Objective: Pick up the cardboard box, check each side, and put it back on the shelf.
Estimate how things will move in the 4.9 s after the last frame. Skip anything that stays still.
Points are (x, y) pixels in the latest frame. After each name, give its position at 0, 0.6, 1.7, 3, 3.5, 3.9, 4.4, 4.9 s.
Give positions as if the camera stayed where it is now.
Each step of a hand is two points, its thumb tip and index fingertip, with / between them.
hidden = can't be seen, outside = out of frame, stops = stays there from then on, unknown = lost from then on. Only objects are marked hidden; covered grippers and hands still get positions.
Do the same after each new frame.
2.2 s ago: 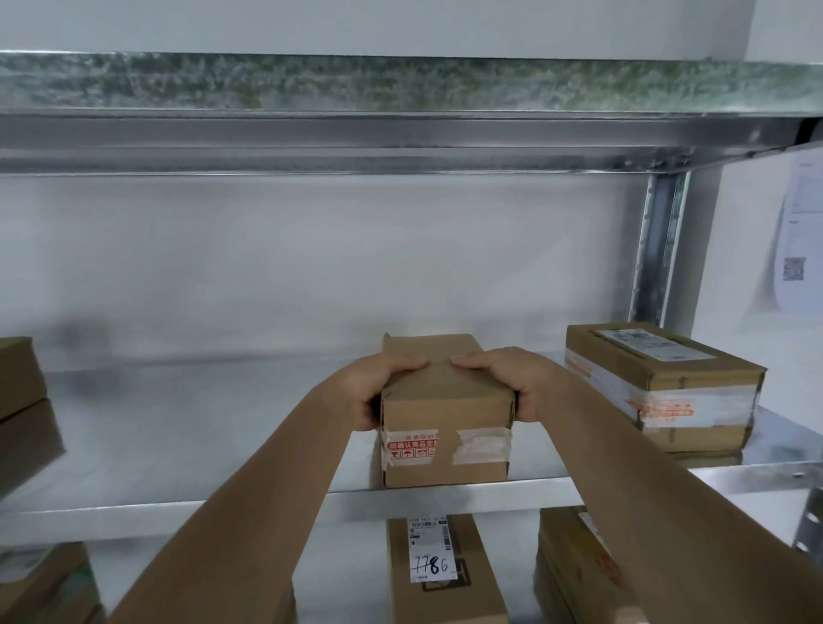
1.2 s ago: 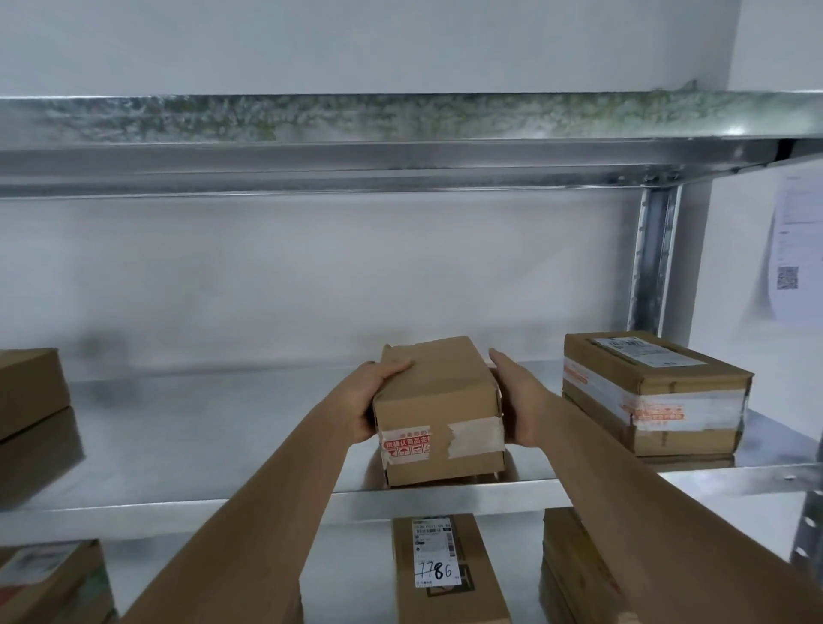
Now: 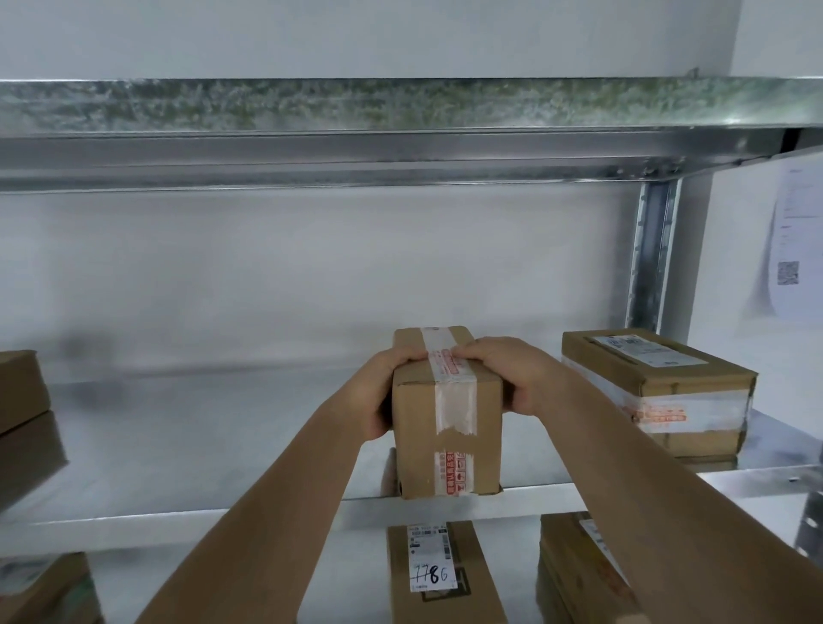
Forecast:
cardboard box with red-printed white tape: (445, 413) (445, 413) (426, 389) (430, 393) (428, 394) (427, 391) (422, 365) (415, 340)
left hand: (428, 354)/(439, 363) (431, 358)/(433, 360) (375, 291)/(389, 325) (418, 318)/(421, 336) (426, 315)/(426, 333) (364, 350)/(381, 392) (360, 361)/(393, 371) (390, 289)/(409, 316)
right hand: (447, 355)/(447, 360) (446, 358)/(449, 359) (464, 290)/(448, 325) (436, 316)/(438, 336) (436, 312)/(438, 335) (478, 378)/(456, 399) (477, 363)/(457, 368) (444, 274)/(427, 322)

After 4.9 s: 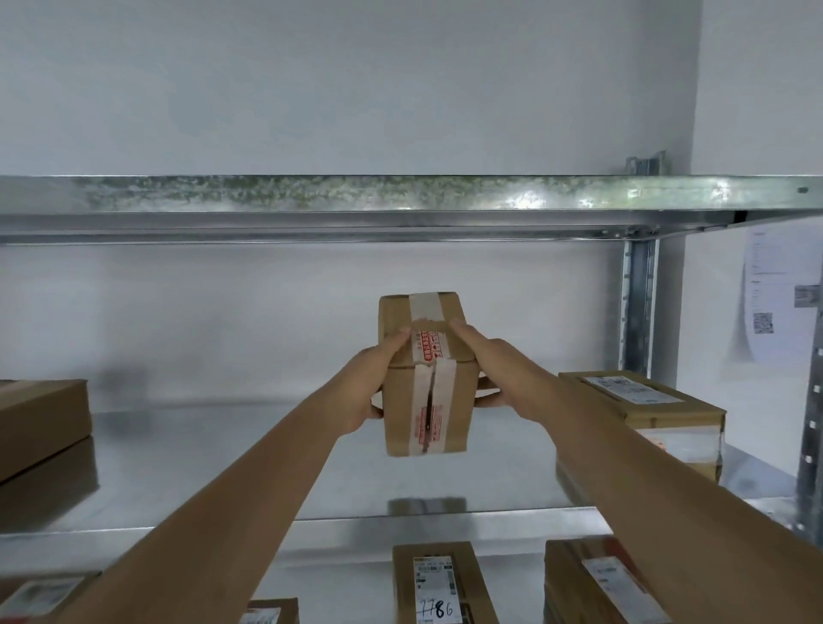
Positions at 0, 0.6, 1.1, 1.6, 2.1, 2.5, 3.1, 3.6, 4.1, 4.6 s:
cardboard box with red-printed white tape: (427, 374) (434, 423) (436, 423) (436, 423) (436, 424) (435, 422) (425, 415) (432, 392) (445, 412) (442, 416)
left hand: (407, 332)/(422, 355) (423, 347)/(399, 390) (426, 348)/(433, 371) (421, 359)/(431, 366) (421, 360)/(430, 371) (386, 341)/(436, 374) (437, 429)/(397, 413) (388, 388)/(393, 390) (389, 395)/(428, 410) (396, 391)/(431, 410)
right hand: (452, 320)/(438, 360) (443, 344)/(453, 378) (441, 345)/(446, 377) (441, 354)/(444, 376) (442, 354)/(445, 376) (470, 345)/(446, 378) (471, 400)/(442, 418) (474, 398)/(474, 391) (489, 400)/(485, 392) (475, 404)/(474, 390)

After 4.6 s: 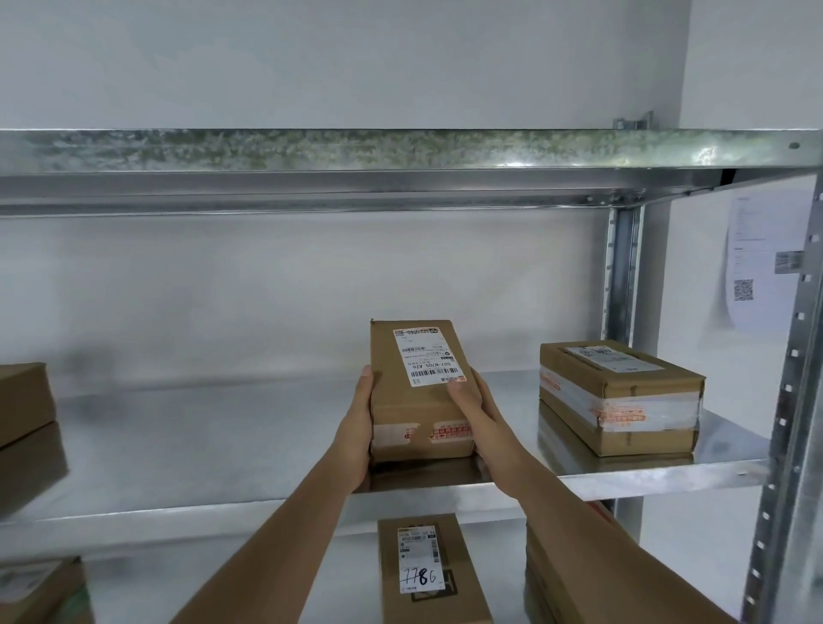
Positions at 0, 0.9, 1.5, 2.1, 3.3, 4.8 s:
cardboard box with red-printed white tape: (419, 390) (428, 402) (429, 404) (427, 411) (421, 408) (430, 405)
left hand: (371, 366)/(409, 384) (446, 427)/(431, 386) (375, 387)/(374, 374) (361, 361)/(376, 369) (376, 377)/(407, 393) (548, 319)/(516, 332)
right hand: (452, 377)/(453, 363) (430, 346)/(423, 363) (510, 352)/(483, 372) (497, 387)/(496, 407) (464, 381)/(440, 398) (629, 317)/(612, 310)

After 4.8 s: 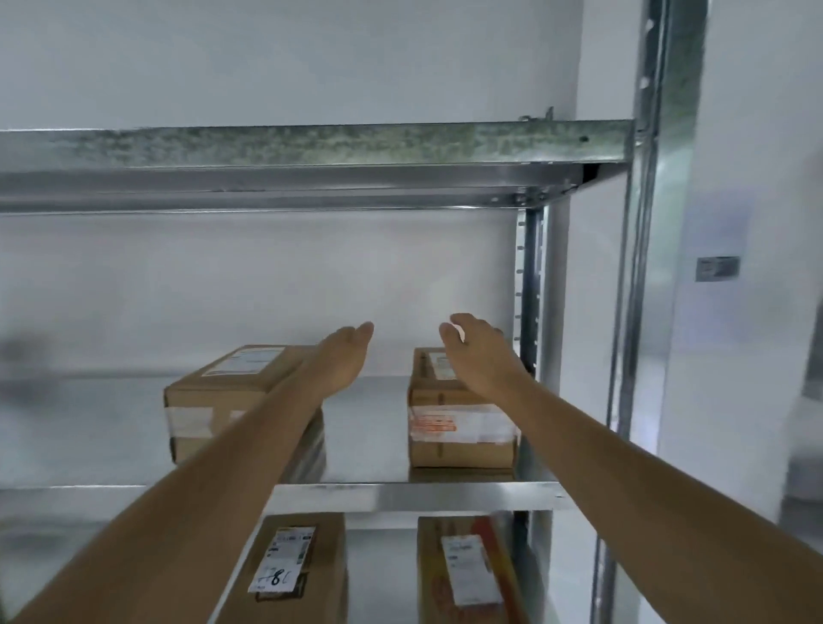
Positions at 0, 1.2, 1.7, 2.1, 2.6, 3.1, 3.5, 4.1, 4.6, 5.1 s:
cardboard box with black logo and orange-printed tape: (460, 410) (458, 369) (457, 372) (460, 368) (454, 373) (449, 360) stops
left hand: (364, 321)/(354, 334) (412, 417)/(415, 373) (407, 416)/(413, 379) (417, 408)/(414, 375) (404, 401)/(400, 387) (421, 400)/(422, 380) (429, 405)/(425, 376) (419, 410)/(420, 379) (398, 389)/(413, 382) (396, 387)/(405, 379)
right hand: (445, 321)/(449, 314) (493, 403)/(491, 370) (493, 406)/(494, 372) (495, 396)/(497, 372) (504, 386)/(490, 385) (491, 398)/(479, 386) (493, 399)/(480, 387) (487, 403)/(486, 389) (496, 394)/(495, 383) (493, 394)/(495, 383)

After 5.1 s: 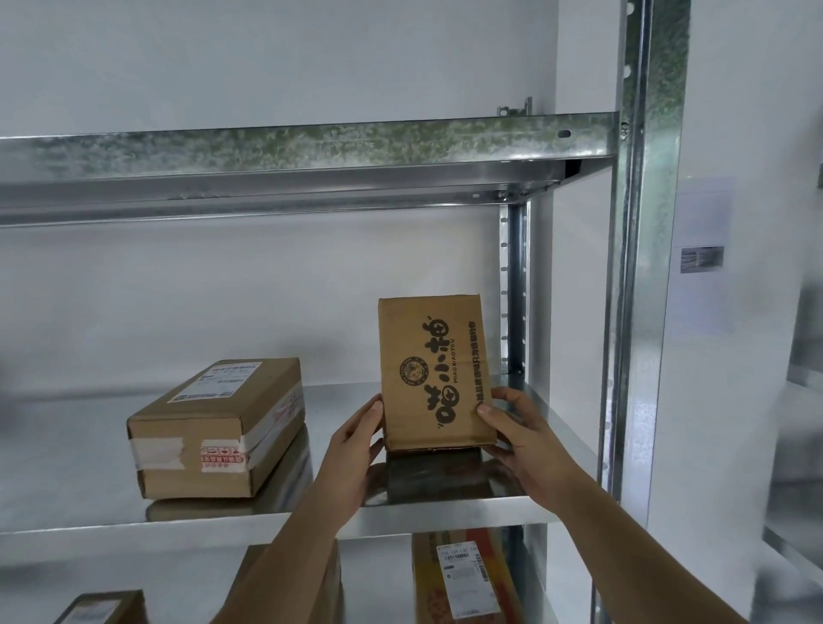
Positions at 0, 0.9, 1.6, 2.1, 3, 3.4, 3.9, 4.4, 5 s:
cardboard box with black logo and orange-printed tape: (436, 373) (435, 375) (433, 382) (433, 383) (440, 359) (439, 363) (440, 365) (428, 354) (435, 349)
left hand: (379, 402)/(388, 392) (383, 413)/(377, 388) (419, 427)/(407, 391) (418, 427)/(407, 391) (404, 419)/(390, 388) (394, 436)/(392, 406) (396, 439)/(394, 405) (397, 390)/(395, 369) (376, 321)/(400, 326)
right hand: (481, 405)/(482, 392) (471, 412)/(472, 390) (471, 419)/(460, 392) (470, 417)/(459, 391) (450, 420)/(461, 388) (453, 425)/(461, 391) (451, 427)/(461, 393) (458, 380)/(465, 365) (482, 318)/(458, 328)

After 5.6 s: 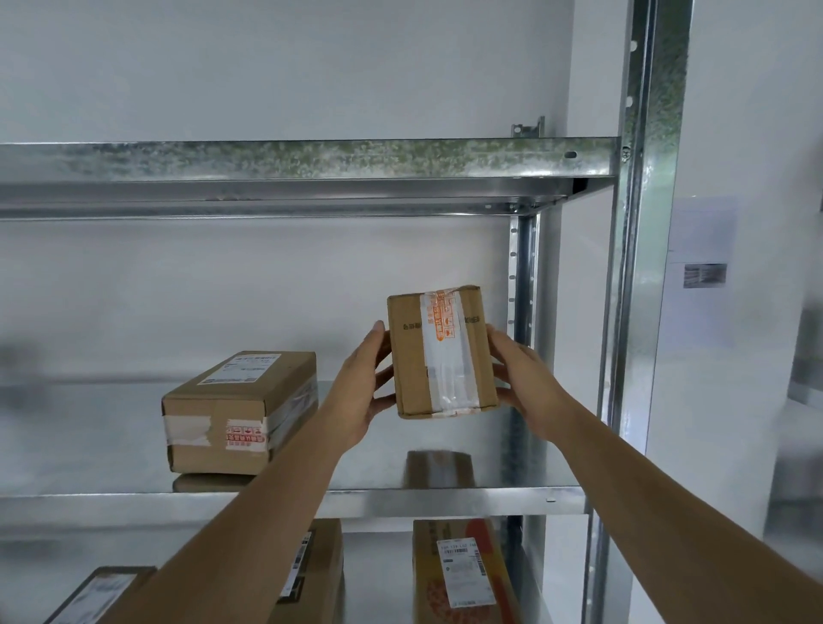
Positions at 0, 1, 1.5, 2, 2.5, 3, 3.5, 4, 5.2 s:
cardboard box with black logo and orange-printed tape: (441, 352) (448, 415) (446, 417) (447, 420) (448, 420) (452, 408) (450, 411) (451, 413) (457, 403)
left hand: (380, 326)/(408, 331) (390, 420)/(404, 420) (434, 382)/(432, 390) (430, 395)/(434, 397) (432, 398)/(434, 399) (421, 384)/(392, 365) (441, 345)/(439, 370) (437, 365)/(441, 375) (416, 369)/(417, 358)
right hand: (485, 330)/(467, 334) (468, 381)/(465, 342) (453, 381)/(461, 387) (452, 389)/(461, 392) (455, 390)/(462, 393) (479, 362)/(467, 385) (452, 354)/(460, 367) (449, 365)/(454, 375) (475, 369)/(476, 392)

